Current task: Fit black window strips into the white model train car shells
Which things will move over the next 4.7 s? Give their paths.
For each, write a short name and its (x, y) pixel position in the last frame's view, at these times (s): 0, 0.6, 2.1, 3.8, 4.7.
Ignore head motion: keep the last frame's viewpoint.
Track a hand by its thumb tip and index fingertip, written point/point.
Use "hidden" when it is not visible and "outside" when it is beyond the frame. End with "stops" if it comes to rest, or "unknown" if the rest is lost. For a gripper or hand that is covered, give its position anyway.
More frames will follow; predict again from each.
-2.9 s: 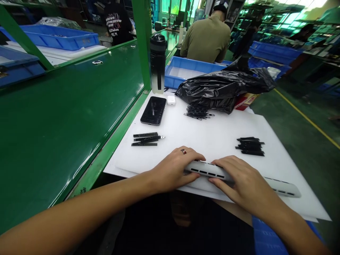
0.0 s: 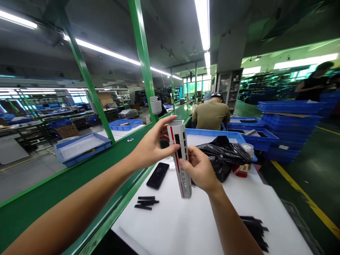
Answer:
white model train car shell: (181, 159) (171, 156) (136, 222) hidden (29, 254)
left hand: (180, 146)/(178, 117) (167, 168)/(172, 148) (121, 160)/(134, 160) unknown
right hand: (180, 159)/(179, 152) (169, 170)/(166, 159) (120, 227)/(135, 219) unknown

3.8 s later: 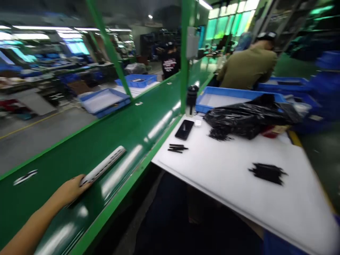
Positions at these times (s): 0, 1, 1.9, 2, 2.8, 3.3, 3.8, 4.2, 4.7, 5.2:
white model train car shell: hidden hidden hidden hidden (243, 182) (234, 176) (228, 174) (229, 174) (231, 176) (231, 176)
thin black window frame strip: hidden hidden hidden hidden hidden hidden hidden (227, 138) (216, 165) (211, 169)

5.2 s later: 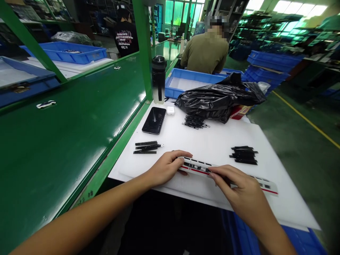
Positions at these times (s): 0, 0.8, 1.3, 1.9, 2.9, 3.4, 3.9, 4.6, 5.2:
white model train car shell: (226, 175) (227, 174) (225, 174) (226, 177) (227, 176) (214, 172) (219, 168) (217, 171) (222, 172)
thin black window frame strip: hidden hidden hidden hidden hidden hidden hidden (206, 125) (201, 159)
left hand: (184, 158)/(193, 157) (183, 157)/(193, 157) (190, 162)/(193, 157) (190, 169)/(195, 160) (193, 163)/(195, 159) (192, 165)/(196, 159) (188, 156)/(191, 154) (190, 160)/(191, 158) (187, 155)/(191, 157)
right hand: (213, 176)/(208, 171) (215, 174)/(207, 170) (212, 172)/(205, 169) (199, 169)/(199, 163) (205, 179)/(198, 171) unknown

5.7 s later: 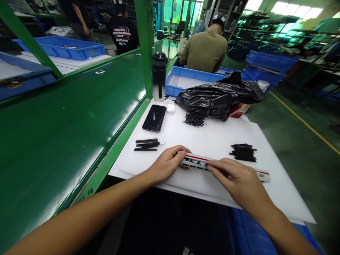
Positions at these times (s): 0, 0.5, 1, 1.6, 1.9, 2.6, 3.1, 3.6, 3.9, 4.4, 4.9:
dark window pane strip: hidden hidden hidden hidden hidden hidden hidden hidden hidden (163, 138) (205, 158)
left hand: (188, 151)/(193, 155) (191, 155)/(193, 157) (190, 163)/(190, 161) (190, 167)/(196, 165) (188, 162)/(196, 155) (187, 167)/(196, 159) (186, 167)/(196, 158) (195, 173)/(196, 159) (195, 164)/(196, 156) (194, 165)/(195, 157) (188, 155)/(193, 153)
right hand: (213, 168)/(206, 165) (212, 167)/(204, 164) (203, 164)/(201, 161) (208, 170)/(204, 165) (208, 175)/(201, 163) (209, 172)/(209, 160) (210, 168)/(200, 157) (217, 174)/(203, 160) (176, 143)/(171, 143) (170, 139)/(168, 140) (220, 161)/(217, 162)

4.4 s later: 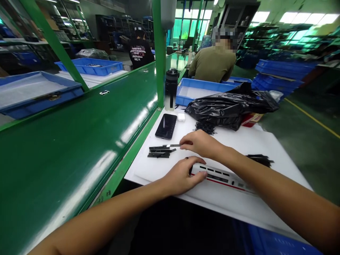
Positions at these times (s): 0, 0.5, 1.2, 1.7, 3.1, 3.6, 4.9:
white model train car shell: (234, 180) (241, 179) (243, 181) (244, 182) (243, 188) (247, 189) (239, 178)
dark window pane strip: (175, 145) (218, 167) (213, 174) (213, 178) (213, 186) hidden hidden
left hand: (207, 174)/(207, 165) (201, 163)/(206, 162) (204, 167)/(205, 163) (205, 173)/(207, 166) (207, 184)/(212, 171) (209, 185)/(212, 172) (203, 164)/(205, 164)
right hand: (182, 147)/(180, 148) (234, 171)/(231, 172) (224, 175)/(223, 175) (225, 179)/(224, 170) (219, 187)/(225, 176) (221, 188)/(223, 174) (226, 182)/(226, 175)

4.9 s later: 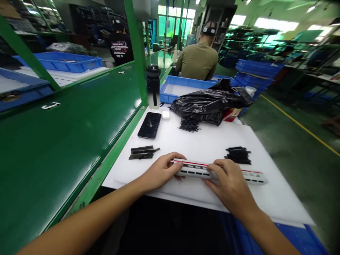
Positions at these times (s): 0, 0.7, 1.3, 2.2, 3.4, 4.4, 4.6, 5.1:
white model train car shell: (219, 172) (220, 174) (221, 175) (222, 177) (225, 181) (226, 182) (227, 183) (224, 180)
dark window pane strip: hidden hidden (191, 170) (194, 174) (200, 180) (197, 180) stops
left hand: (184, 162)/(187, 161) (185, 164)/(189, 162) (184, 161)/(190, 163) (182, 172)/(191, 168) (191, 179)/(194, 180) (184, 179)/(199, 171) (184, 179)/(198, 169) (184, 175)/(196, 169)
right hand: (208, 177)/(208, 170) (237, 147)/(237, 149) (204, 176)/(199, 176) (205, 173)/(206, 173) (209, 182)/(208, 184) (212, 183)/(210, 185) stops

